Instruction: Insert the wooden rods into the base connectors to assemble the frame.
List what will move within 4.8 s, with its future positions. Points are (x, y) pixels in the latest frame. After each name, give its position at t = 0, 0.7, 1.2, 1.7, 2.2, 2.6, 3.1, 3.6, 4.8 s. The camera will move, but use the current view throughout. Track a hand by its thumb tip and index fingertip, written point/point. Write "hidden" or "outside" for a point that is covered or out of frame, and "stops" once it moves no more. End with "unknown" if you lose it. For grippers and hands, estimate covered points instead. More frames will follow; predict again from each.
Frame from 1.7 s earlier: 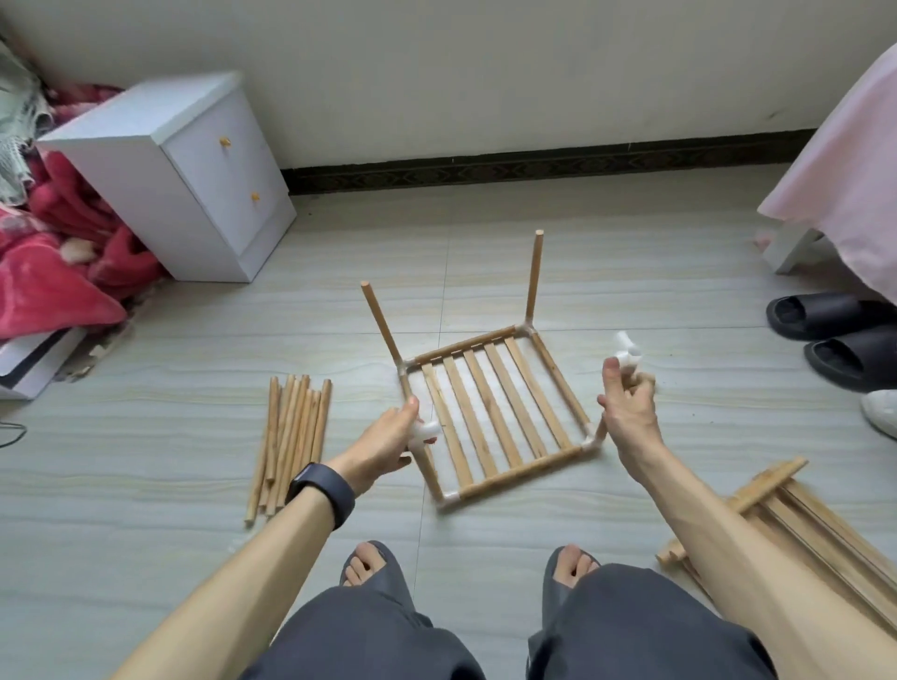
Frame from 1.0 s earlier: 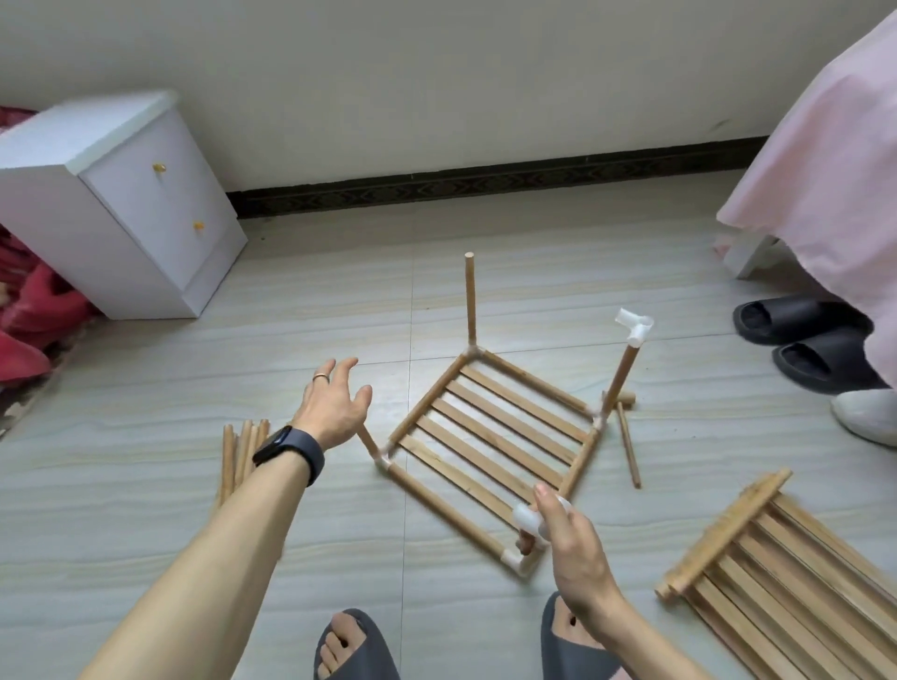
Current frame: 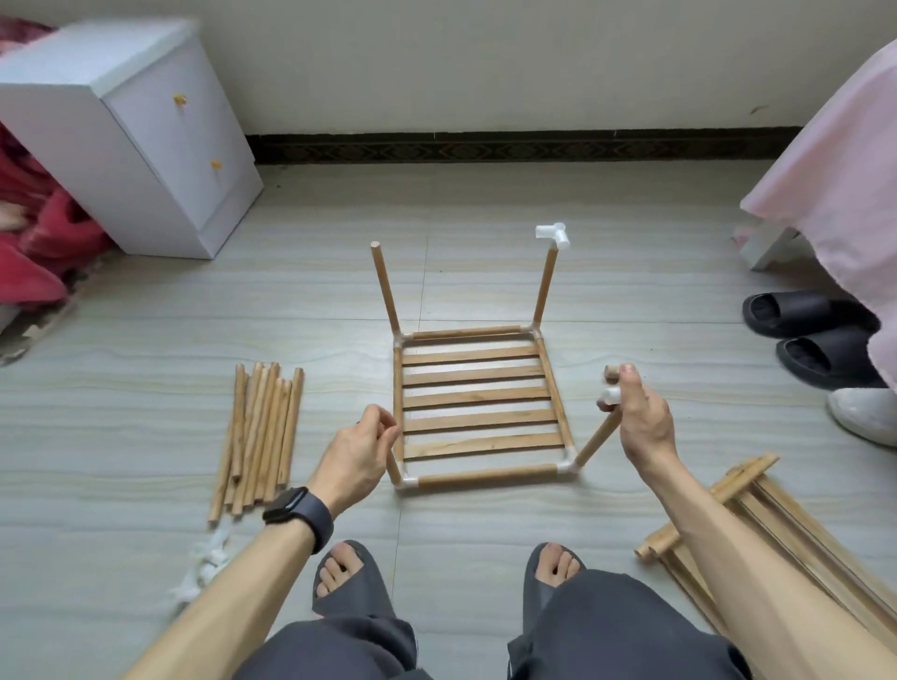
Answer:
slatted wooden rack frame: (476, 397) (445, 393) (438, 393) (446, 399) (443, 395) (459, 397) (459, 397) (459, 397) (452, 402)
white plastic corner connector: hidden hidden hidden (244, 570) (268, 549) (250, 407) (336, 402) (356, 419) (350, 423)
left hand: (395, 423)/(392, 429) (254, 575)/(240, 549) (231, 582)/(248, 561) (243, 570)/(249, 539) (290, 556)/(279, 543) (280, 410)/(279, 380) (341, 395)/(336, 369) (361, 407)/(364, 400) (272, 492)/(277, 490)
right hand: (630, 360)/(601, 383) (355, 425)/(352, 462) (368, 437)/(365, 475) (361, 427)/(360, 466) (364, 422)/(364, 462) (355, 396)/(361, 397) (360, 385)/(370, 392) (381, 412)/(389, 423) (345, 422)/(373, 419)

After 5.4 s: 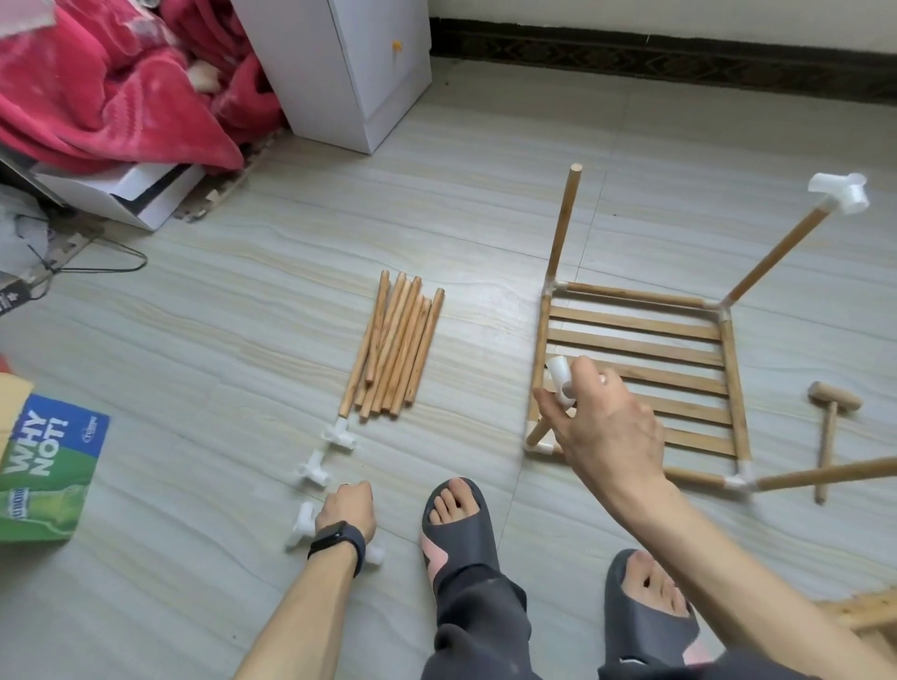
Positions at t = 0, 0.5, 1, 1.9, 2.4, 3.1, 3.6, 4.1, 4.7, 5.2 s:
slatted wooden rack frame: (642, 376) (657, 375) (690, 397) (622, 368) (632, 373) (631, 365) stops
white plastic corner connector: (563, 379) (613, 413) (738, 492) (837, 431) (884, 419) (896, 418) stops
white plastic corner connector: hidden hidden hidden (508, 391) (528, 410) (661, 339) (599, 380) (533, 363) (536, 363) (541, 361)
left hand: (350, 507)/(363, 499) (430, 380)/(441, 377) (590, 235)/(581, 198) (513, 344)/(494, 351) (539, 363)/(516, 372) (647, 284)/(652, 308) (602, 363)/(588, 333) (530, 346)/(530, 349) (534, 340)/(531, 351) (539, 342)/(535, 353)
right hand: (541, 385)/(574, 388) (597, 423)/(625, 427) (694, 498)/(744, 497) (813, 435)/(819, 439) (848, 420)/(850, 427) (668, 359)/(644, 356) (628, 355)/(597, 391) (573, 324)/(550, 356) (519, 398)/(515, 378) (534, 389)/(547, 366)

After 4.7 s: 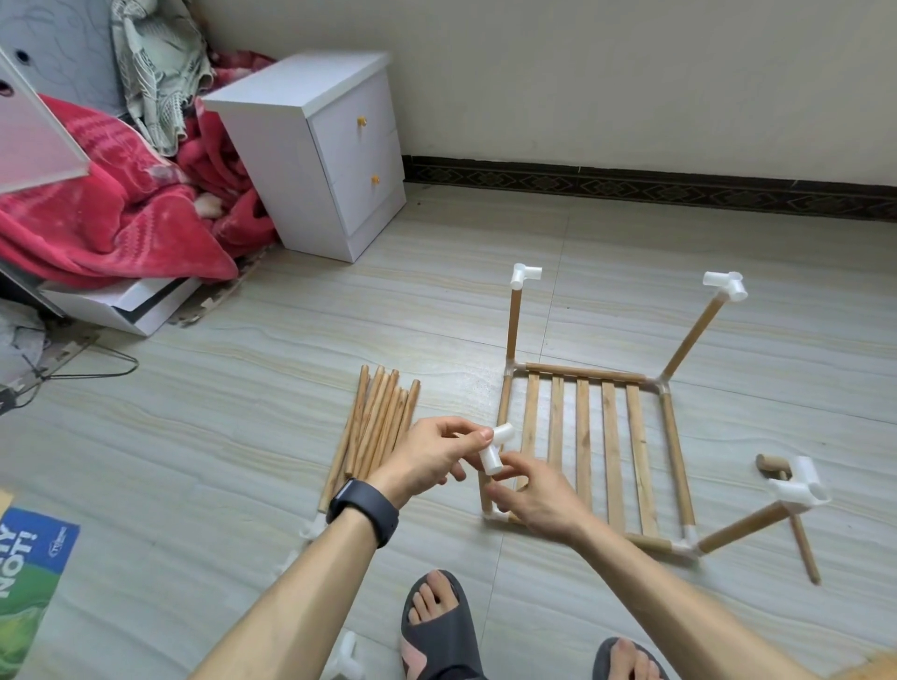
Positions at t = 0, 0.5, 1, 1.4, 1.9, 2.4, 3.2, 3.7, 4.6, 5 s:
slatted wooden rack frame: (589, 446) (589, 446) (589, 446) (589, 446) (589, 446) (589, 446) (584, 447) (570, 440) (562, 434) (575, 453)
white plastic corner connector: (495, 449) (496, 448) (492, 438) (494, 444) (479, 441) (478, 444) (485, 431) (487, 434) (483, 431) (477, 430)
round wooden rod: hidden (332, 460) (332, 460) (332, 460) (332, 460) (332, 460) (332, 460) (347, 430) (355, 399) (550, 355)
left hand: (489, 429)/(489, 438) (492, 431)/(492, 440) (484, 439)/(485, 441) (492, 434)/(480, 453) (480, 435)/(475, 456) (481, 436)/(474, 455) (362, 478)/(360, 476) (357, 456)/(338, 454) (355, 441)/(354, 436) (448, 394)/(467, 382)
right hand: (483, 482)/(478, 463) (490, 474)/(502, 451) (501, 454)/(499, 431) (501, 461)/(500, 440) (493, 451)/(495, 459) (486, 452)/(488, 457) (469, 456)/(467, 456) (469, 448)/(469, 465) (464, 451)/(466, 462) (561, 413)/(552, 406)

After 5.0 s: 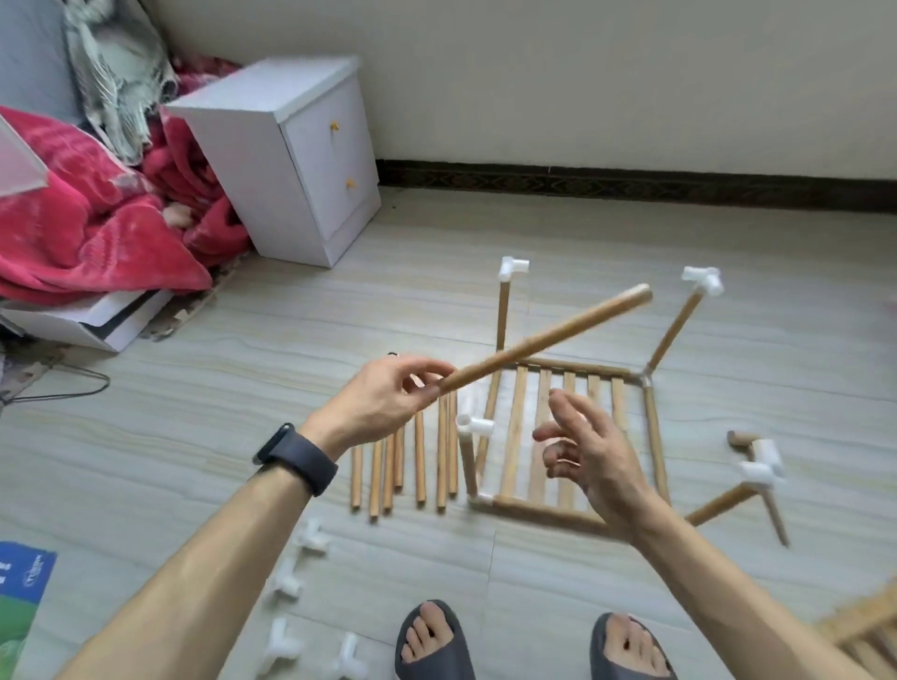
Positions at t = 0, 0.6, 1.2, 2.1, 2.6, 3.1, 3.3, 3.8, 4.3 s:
slatted wooden rack frame: (568, 435) (589, 434) (579, 426) (609, 416) (618, 421) (613, 424) (596, 425) (584, 423) (589, 418)
white plastic corner connector: (762, 464) (762, 464) (762, 464) (776, 448) (786, 452) (781, 452) (779, 453) (747, 435) (769, 424)
white plastic corner connector: (472, 419) (487, 425) (482, 430) (508, 411) (508, 411) (508, 411) (500, 411) (484, 412) (491, 411)
round wooden rod: (540, 342) (664, 462) (621, 442) (618, 449) (607, 433) (597, 441) (595, 443) (584, 438) (589, 426)
left hand: (442, 386)/(460, 374) (484, 380)/(482, 409) (470, 387)/(468, 414) (674, 471)/(634, 440) (658, 451)/(614, 437) (649, 431)/(615, 412) (498, 368)/(476, 363) (475, 379)/(490, 379) (483, 370)/(485, 374)
right hand: (553, 397)/(543, 393) (658, 449)/(641, 457) (611, 428)/(597, 443) (771, 405)/(744, 421) (744, 447)/(746, 471) (733, 449)/(728, 469) (727, 444)/(722, 478) (715, 439)/(704, 463) (739, 397)/(709, 442)

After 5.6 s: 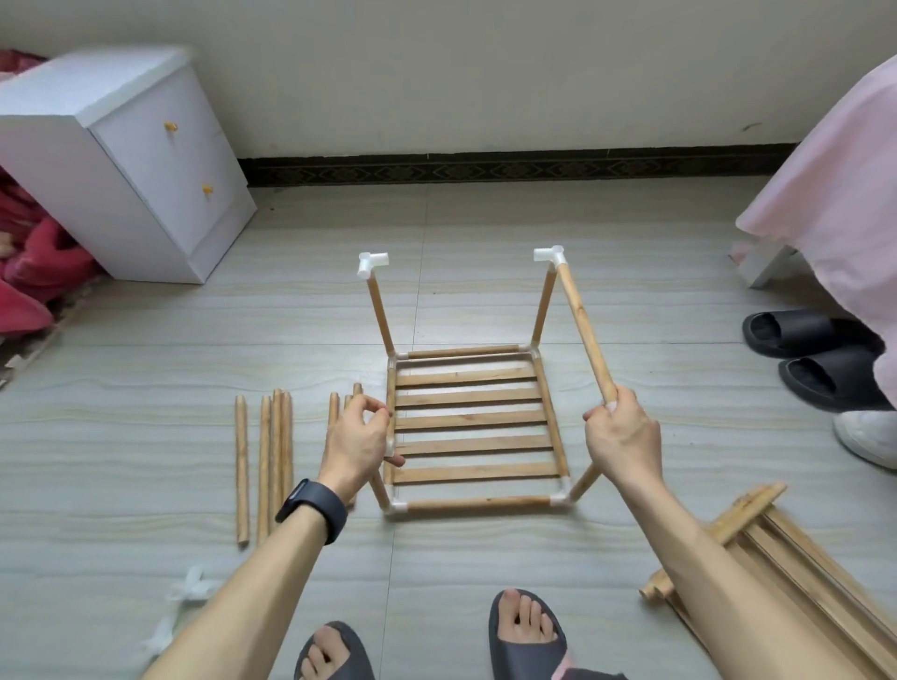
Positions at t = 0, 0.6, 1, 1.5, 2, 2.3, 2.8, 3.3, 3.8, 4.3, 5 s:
slatted wooden rack frame: (472, 421) (480, 434) (476, 424) (498, 410) (486, 418) (484, 417) (460, 424) (437, 414) (434, 409) (441, 442) (481, 425)
white plastic corner connector: (611, 407) (653, 379) (574, 251) stops
round wooden rod: (586, 331) (586, 304) (481, 253) stops
round wooden rod: (241, 470) (241, 470) (241, 470) (241, 470) (241, 470) (241, 470) (241, 470) (228, 446) (200, 407) (467, 416) (538, 456)
left hand: (383, 406)/(388, 414) (409, 413)/(424, 435) (362, 336)/(335, 319) (382, 345)/(380, 369) (374, 379)/(378, 403) (375, 383)/(376, 405) (338, 392)/(361, 408) (247, 503)/(228, 500) (227, 472)/(223, 468) (363, 414)/(362, 369) (379, 399)/(379, 437)
right hand: (608, 408)/(600, 405) (624, 359)/(689, 388) (414, 466)/(418, 482) (606, 421)/(583, 460) (606, 418)/(616, 439) (610, 412)/(601, 430) (498, 404)/(534, 378) (335, 452)/(353, 454) (304, 458)/(334, 452) (482, 379)/(464, 396) (532, 435)/(517, 448)

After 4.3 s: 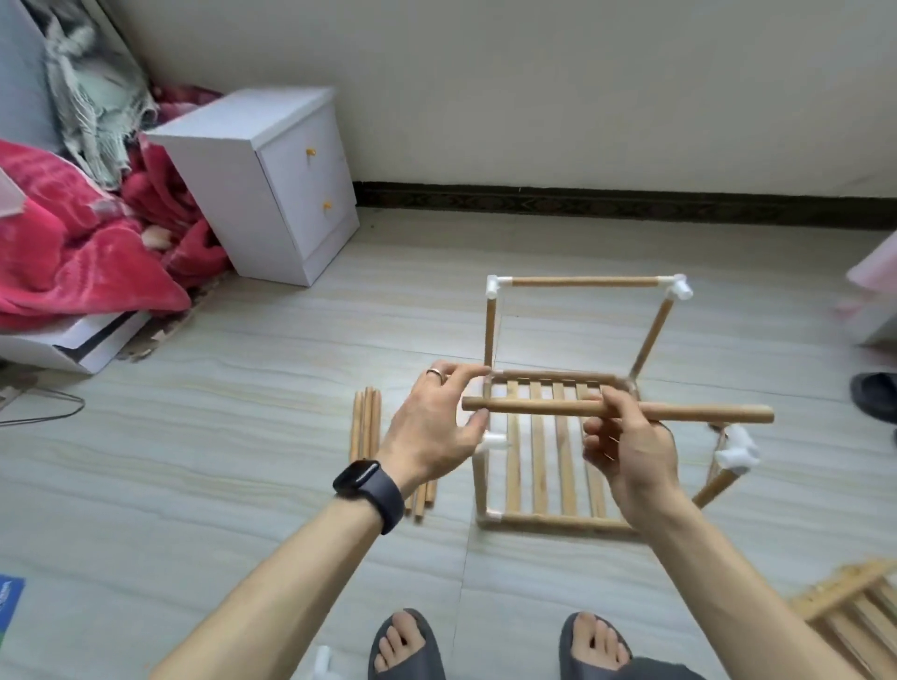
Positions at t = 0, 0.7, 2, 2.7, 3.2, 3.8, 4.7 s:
slatted wooden rack frame: (558, 442) (583, 437) (588, 434) (596, 431) (593, 431) stops
round wooden rod: (617, 409) (651, 468) (610, 454) (603, 444) (607, 444) (605, 449) (601, 442)
left hand: (487, 407)/(490, 367) (489, 399)/(484, 434) (582, 460)/(535, 458) (558, 448)/(503, 450) (568, 448)/(510, 447) (512, 384)/(490, 383) (493, 386)/(495, 397)
right hand: (602, 389)/(585, 402) (636, 452)/(625, 461) (816, 468)/(770, 481) (725, 425)/(730, 454) (734, 436)/(728, 463) (710, 440)/(708, 465) (714, 439)/(692, 447)

